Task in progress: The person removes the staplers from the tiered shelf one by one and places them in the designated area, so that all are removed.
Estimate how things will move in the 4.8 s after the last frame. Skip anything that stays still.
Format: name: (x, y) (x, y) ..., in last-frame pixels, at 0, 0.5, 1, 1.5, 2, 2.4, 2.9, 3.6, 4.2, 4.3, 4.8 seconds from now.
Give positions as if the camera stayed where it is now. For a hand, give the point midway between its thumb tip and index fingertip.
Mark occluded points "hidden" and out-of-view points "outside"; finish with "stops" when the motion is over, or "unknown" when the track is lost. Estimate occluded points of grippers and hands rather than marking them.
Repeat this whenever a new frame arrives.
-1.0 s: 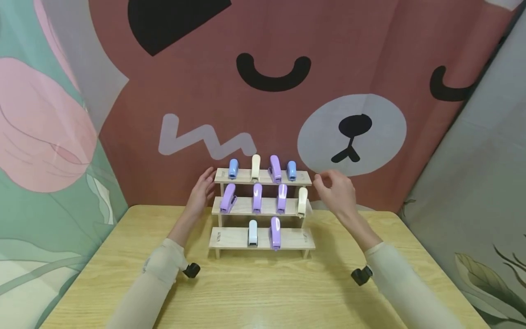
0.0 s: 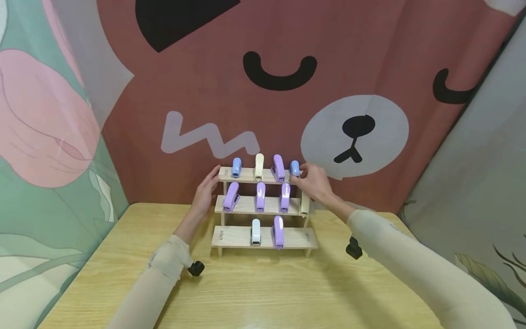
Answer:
small blue stapler: (295, 169) (294, 169) (295, 169) (300, 166) (315, 167) (331, 175) (345, 187) (361, 201) (371, 210) (372, 211) (378, 216)
right hand: (299, 173) (298, 177) (299, 177) (304, 174) (318, 175) (336, 183) (350, 194) (366, 208) (374, 218) (373, 219) (384, 225)

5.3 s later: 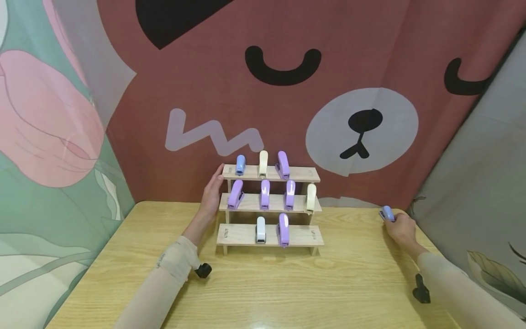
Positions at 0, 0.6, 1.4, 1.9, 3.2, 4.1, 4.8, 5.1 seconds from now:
right hand: (393, 223) (396, 221) (391, 204) (368, 193) (307, 183) (290, 177) stops

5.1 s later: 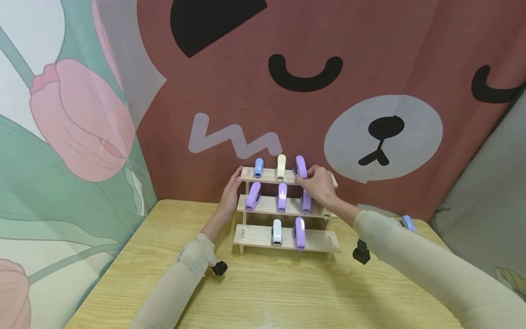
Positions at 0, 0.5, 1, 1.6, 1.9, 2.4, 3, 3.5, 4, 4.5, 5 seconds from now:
purple stapler: (301, 167) (301, 167) (304, 167) (317, 167) (325, 166) (342, 167) (359, 173) (373, 185) (381, 199) (384, 206) (388, 213)
right hand: (304, 180) (305, 179) (308, 179) (319, 180) (327, 179) (344, 180) (361, 185) (376, 196) (385, 210) (388, 217) (388, 222)

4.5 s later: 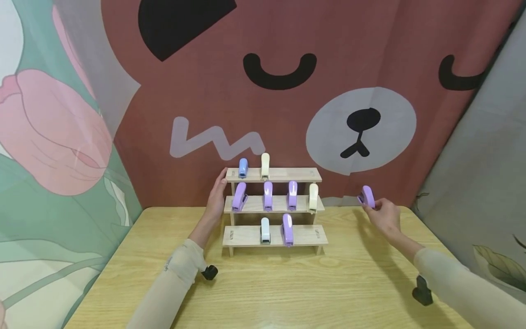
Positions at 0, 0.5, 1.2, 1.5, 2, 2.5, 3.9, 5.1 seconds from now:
purple stapler: (367, 196) (371, 203) (374, 208) (375, 209) (376, 210) (375, 210) (371, 215) (371, 215)
right hand: (372, 206) (372, 212) (376, 218) (378, 220) (380, 217) (380, 218) (355, 190) (298, 180)

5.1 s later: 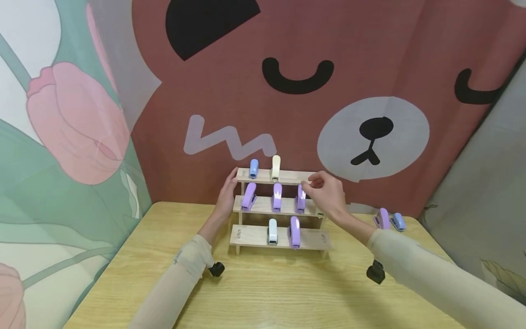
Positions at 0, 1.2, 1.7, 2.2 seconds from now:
right hand: (308, 184) (275, 178) stops

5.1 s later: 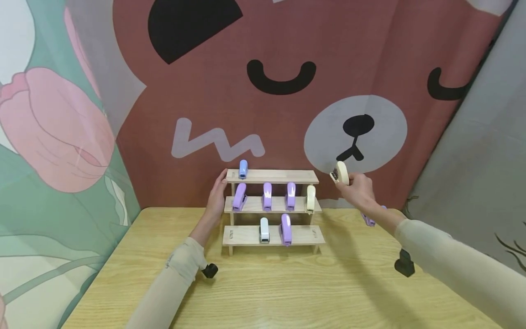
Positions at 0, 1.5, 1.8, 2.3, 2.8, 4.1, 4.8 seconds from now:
cream stapler: (341, 173) (357, 203) (356, 206) (356, 208) stops
right hand: (343, 184) (359, 215) (357, 217) (357, 219) (358, 221) (359, 213) (342, 199)

